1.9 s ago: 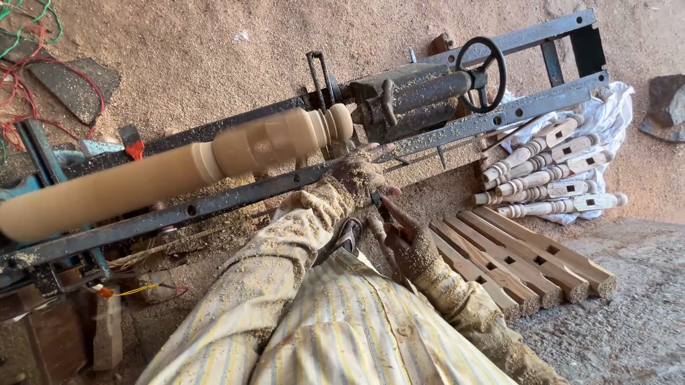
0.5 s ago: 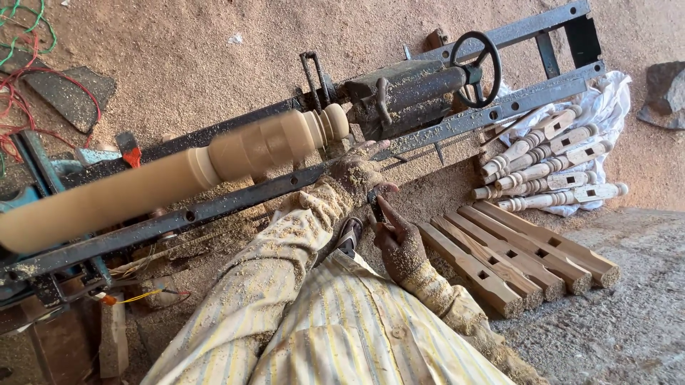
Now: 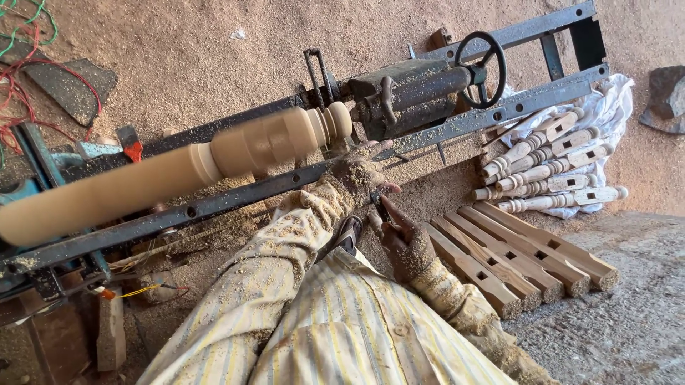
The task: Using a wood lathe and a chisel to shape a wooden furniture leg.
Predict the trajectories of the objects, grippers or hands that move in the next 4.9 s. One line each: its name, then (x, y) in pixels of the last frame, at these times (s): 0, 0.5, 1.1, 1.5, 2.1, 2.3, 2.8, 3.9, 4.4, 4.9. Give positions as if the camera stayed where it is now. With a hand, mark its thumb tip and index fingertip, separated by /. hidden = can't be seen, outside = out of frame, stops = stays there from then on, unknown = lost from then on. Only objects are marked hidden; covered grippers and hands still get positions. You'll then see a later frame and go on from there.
narrow dark metal chisel: (375, 199) (376, 195) (373, 199) (376, 202) (369, 202) (341, 205) (334, 205) (345, 235) (229, 234) (198, 196)
left hand: (393, 198)/(386, 162) (388, 201)/(397, 173) (388, 200)/(387, 165) (396, 202)/(383, 166) (375, 207)/(356, 182) (362, 207)/(343, 185) (355, 203)/(355, 183) (345, 267)/(345, 232) (231, 365)/(221, 343) (203, 378)/(202, 373)
right hand: (384, 229)/(384, 199) (391, 224)/(385, 193) (382, 230)/(381, 199) (389, 233)/(386, 202) (382, 232)/(378, 202) (358, 241)/(354, 205) (341, 238)/(343, 204) (356, 247)/(358, 238) (252, 243)/(254, 235) (198, 212)/(194, 197)

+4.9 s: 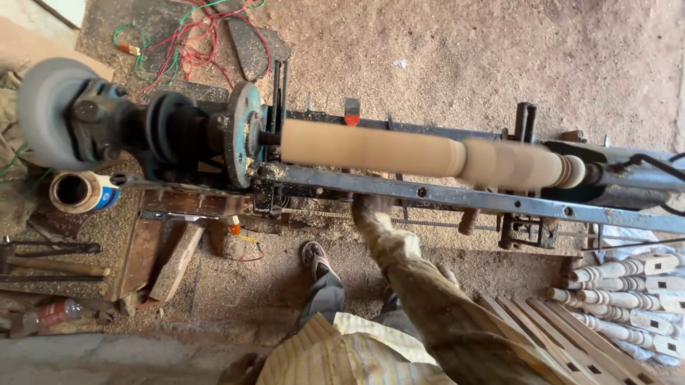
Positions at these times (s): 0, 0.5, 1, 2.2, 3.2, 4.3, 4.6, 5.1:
wide chisel with red band: (352, 121) (361, 223) (586, 262) (586, 248) stops
left hand: (262, 359)/(256, 353) (332, 297)/(322, 295) (544, 303)/(568, 258) (546, 275)/(565, 236) (545, 271)/(563, 233) (538, 269)/(561, 236) (540, 268)/(559, 236) (536, 262)/(557, 235)
right hand: (365, 199)/(363, 185) (397, 266)/(394, 254) (563, 316)/(555, 290) (571, 296)/(561, 268) (579, 297)/(563, 268) (571, 299)/(560, 270) (578, 298)/(564, 270) (581, 300)/(567, 271)

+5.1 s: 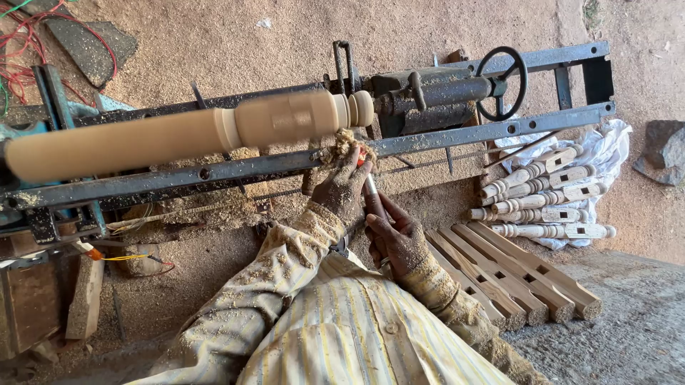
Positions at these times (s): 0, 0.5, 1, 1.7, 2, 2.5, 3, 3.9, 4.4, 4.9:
wide chisel with red band: (365, 170) (399, 170) (371, 168) (370, 168) (370, 166) (372, 168) (395, 164) (379, 166) (362, 163) (347, 162)
left hand: (358, 190)/(369, 159) (374, 201)/(378, 171) (369, 199)/(374, 157) (362, 197)/(375, 159) (365, 201)/(375, 160) (365, 194)/(376, 160) (395, 192)/(397, 153) (371, 187)/(384, 148) (354, 184)/(369, 152) (339, 183)/(356, 153)
right hand: (371, 218)/(373, 192) (406, 225)/(387, 205) (377, 216)/(380, 193) (372, 215)/(378, 192) (371, 216)/(378, 191) (372, 216)/(379, 191) (411, 212)/(409, 187) (382, 211)/(387, 186) (350, 207)/(360, 188) (326, 206)/(345, 186)

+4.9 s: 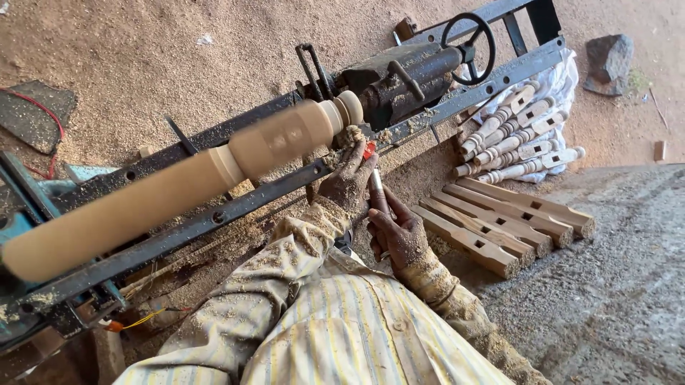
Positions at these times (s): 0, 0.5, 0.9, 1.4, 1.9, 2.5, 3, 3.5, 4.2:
wide chisel with red band: (372, 165) (369, 166) (368, 168) (362, 176) (360, 174) (360, 176) (359, 173) (360, 170) (374, 170)
left hand: (366, 185)/(376, 153) (364, 189)/(375, 156) (366, 169)/(366, 149) (366, 179)/(369, 169) (364, 181)/(361, 170) (362, 183)/(362, 167) (359, 179)/(356, 161) (361, 160)/(356, 141) (375, 178)/(376, 165)
right hand: (373, 213)/(378, 188) (364, 215)/(371, 189) (356, 218)/(367, 192) (343, 218)/(358, 189) (341, 218)/(358, 190) (339, 219)/(358, 191) (337, 215)/(358, 189) (341, 214)/(361, 186) (365, 216)/(377, 189)

